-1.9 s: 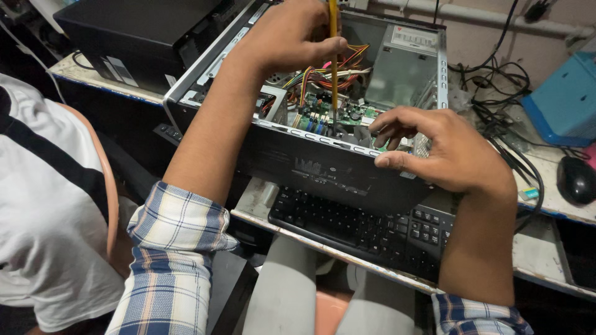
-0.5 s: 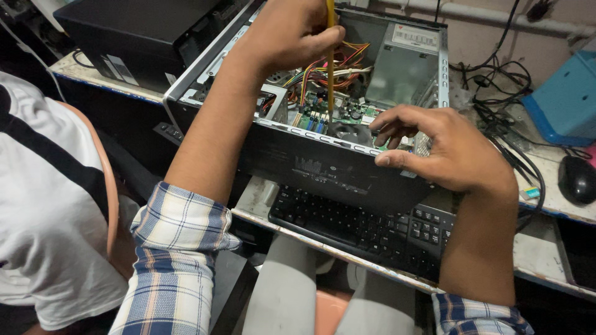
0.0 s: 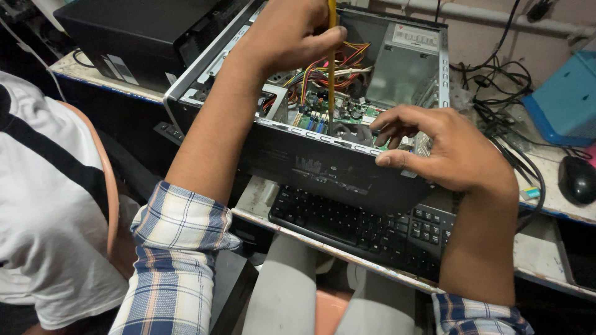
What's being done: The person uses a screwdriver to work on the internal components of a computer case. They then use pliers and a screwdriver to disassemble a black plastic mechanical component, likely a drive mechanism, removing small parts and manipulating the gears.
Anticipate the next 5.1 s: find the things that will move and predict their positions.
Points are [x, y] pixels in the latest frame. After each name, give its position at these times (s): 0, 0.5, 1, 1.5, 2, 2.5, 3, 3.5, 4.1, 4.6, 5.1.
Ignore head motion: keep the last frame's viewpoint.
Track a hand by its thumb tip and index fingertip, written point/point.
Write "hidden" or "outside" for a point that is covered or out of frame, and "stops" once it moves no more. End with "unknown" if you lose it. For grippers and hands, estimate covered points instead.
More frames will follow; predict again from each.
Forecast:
yellow screwdriver: [332, 56] [332, 56] [332, 54] [343, 18] hidden hidden hidden [493, 21] outside [426, 149] [414, 142]
left hand: [341, 33]/[322, 37] [344, 33]/[327, 29] [343, 32]/[325, 29] [351, 43]/[333, 43] unknown
right hand: [379, 166]/[376, 130] [379, 165]/[375, 130] [376, 165]/[373, 130] [382, 161]/[386, 128] [350, 142]/[350, 102] [369, 128]/[406, 65] [407, 88]/[405, 57] [439, 64]/[438, 48] outside [437, 132]/[430, 115] [423, 178]/[440, 162]

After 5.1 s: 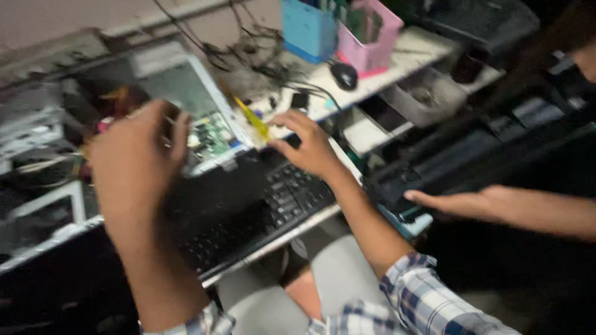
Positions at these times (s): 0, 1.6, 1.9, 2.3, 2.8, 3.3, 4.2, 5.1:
black toner cartridge: [480, 149] [486, 240] [398, 249] [356, 237] [363, 217] [348, 218] [353, 200] [354, 192]
left hand: [188, 115]/[171, 119] [356, 177]/[335, 138] [348, 173]/[326, 128] [328, 195]/[366, 142] [319, 209]/[375, 180] [301, 199]/[335, 154] [308, 192]/[308, 165] [306, 190]/[303, 172]
right hand: [275, 142]/[275, 124] [447, 233]/[416, 200] [461, 265]/[434, 223] [362, 252]/[382, 215] [403, 235]/[348, 237] [355, 173]/[341, 201] [373, 174]/[351, 186] [385, 193]/[379, 183]

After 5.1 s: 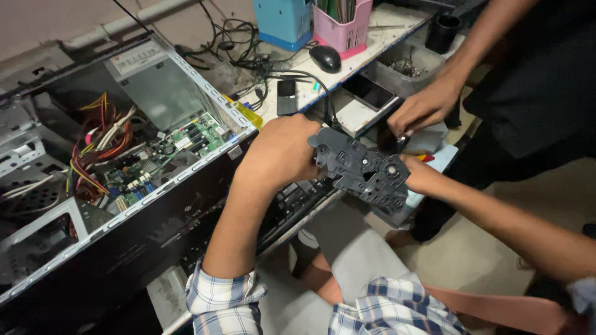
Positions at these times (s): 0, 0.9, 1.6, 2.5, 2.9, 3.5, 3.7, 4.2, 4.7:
black toner cartridge: [359, 167] [363, 160] [355, 148] [357, 134] [357, 139] [337, 116] [337, 115] [335, 114] [332, 113]
teal-handled pliers: hidden [454, 129] [425, 114] [421, 92] [387, 107] [431, 89] [436, 94] [427, 129] [376, 147]
left hand: [314, 170]/[309, 152] [317, 166]/[317, 149] [306, 162]/[292, 83] [357, 167]/[339, 99] [361, 171]/[338, 116] [346, 146]/[315, 94] [342, 144]/[312, 98] [340, 146]/[308, 98] [339, 145]/[303, 102]
right hand: [383, 167]/[376, 159] [397, 203]/[436, 163] [376, 182]/[398, 150] [409, 124]/[425, 116] [401, 140]/[380, 110] [430, 97]/[426, 68] [429, 102]/[427, 79] [414, 141]/[414, 115] [388, 155]/[377, 129]

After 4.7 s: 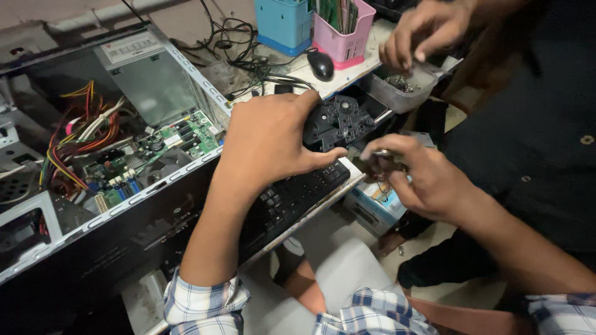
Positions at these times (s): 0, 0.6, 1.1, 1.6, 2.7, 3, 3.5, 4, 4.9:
teal-handled pliers: [380, 160] [392, 120] [393, 117] [396, 121] [386, 128] [389, 128] [387, 126] [386, 118] [387, 110]
left hand: [340, 155]/[307, 109] [352, 149]/[311, 116] [352, 149]/[310, 117] [353, 147]/[309, 117] [351, 152]/[311, 121] [350, 154]/[311, 122] [351, 153]/[310, 122] [352, 149]/[312, 120] [351, 150]/[311, 115]
right hand: [386, 168]/[378, 141] [399, 134]/[378, 103] [393, 142]/[370, 100] [386, 146]/[370, 99] [389, 150]/[372, 106] [390, 155]/[365, 108] [378, 162]/[360, 108] [384, 149]/[364, 101] [381, 142]/[362, 101]

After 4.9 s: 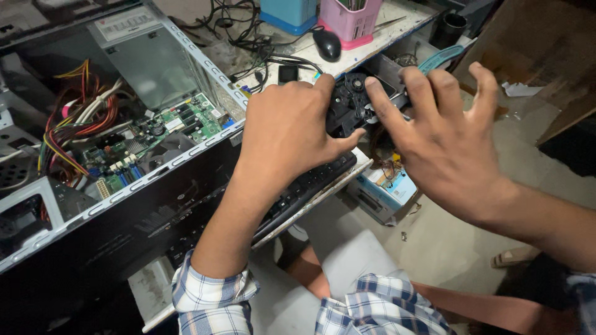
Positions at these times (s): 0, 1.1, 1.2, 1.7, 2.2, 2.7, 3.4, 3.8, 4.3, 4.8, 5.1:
black toner cartridge: [348, 104] [356, 105] [355, 105] [360, 110] [361, 128] [355, 136] [362, 127] [368, 103] [348, 98] stops
teal-handled pliers: [400, 93] [404, 59] [392, 60] [371, 74] [376, 82] [363, 93] [476, 81] [439, 99] [431, 82] [417, 80] [410, 79]
left hand: [361, 135]/[319, 98] [376, 138]/[364, 73] [376, 123]/[361, 80] [361, 98]/[346, 84] [357, 113]/[341, 104] [349, 122]/[325, 129] [360, 110]/[352, 91] [355, 91]/[347, 77] [356, 134]/[328, 62] [354, 129]/[331, 66] [356, 128]/[330, 63]
right hand: [393, 127]/[374, 83] [390, 110]/[386, 56] [383, 111]/[372, 57] [381, 110]/[408, 42] [491, 131]/outside [563, 171]/[407, 28] [572, 68]/[493, 37] [552, 58]/[478, 67] [529, 53]/[468, 38] [506, 50]/[444, 25] [500, 45]/[440, 16]

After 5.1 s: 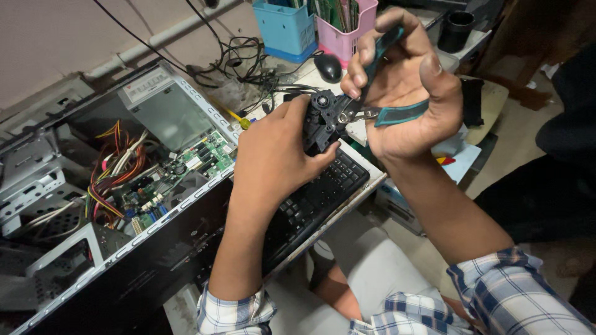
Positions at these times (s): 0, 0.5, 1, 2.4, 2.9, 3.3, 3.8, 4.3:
black toner cartridge: [324, 119] [333, 120] [333, 120] [334, 120] [333, 120] [338, 123] stops
teal-handled pliers: [369, 102] [368, 112] [371, 114] [369, 118] [366, 118] [369, 123] stops
left hand: [338, 147]/[305, 94] [346, 149]/[312, 110] [347, 146]/[311, 112] [346, 153]/[309, 102] [347, 151]/[311, 109] [348, 153]/[314, 106] [349, 156]/[314, 108] [351, 156]/[316, 112]
right hand: [437, 64]/[387, 42] [428, 91]/[383, 50] [420, 98]/[384, 70] [412, 126]/[392, 50] [410, 128]/[395, 57] [417, 120]/[401, 77] [417, 118]/[404, 84] [416, 120]/[408, 91]

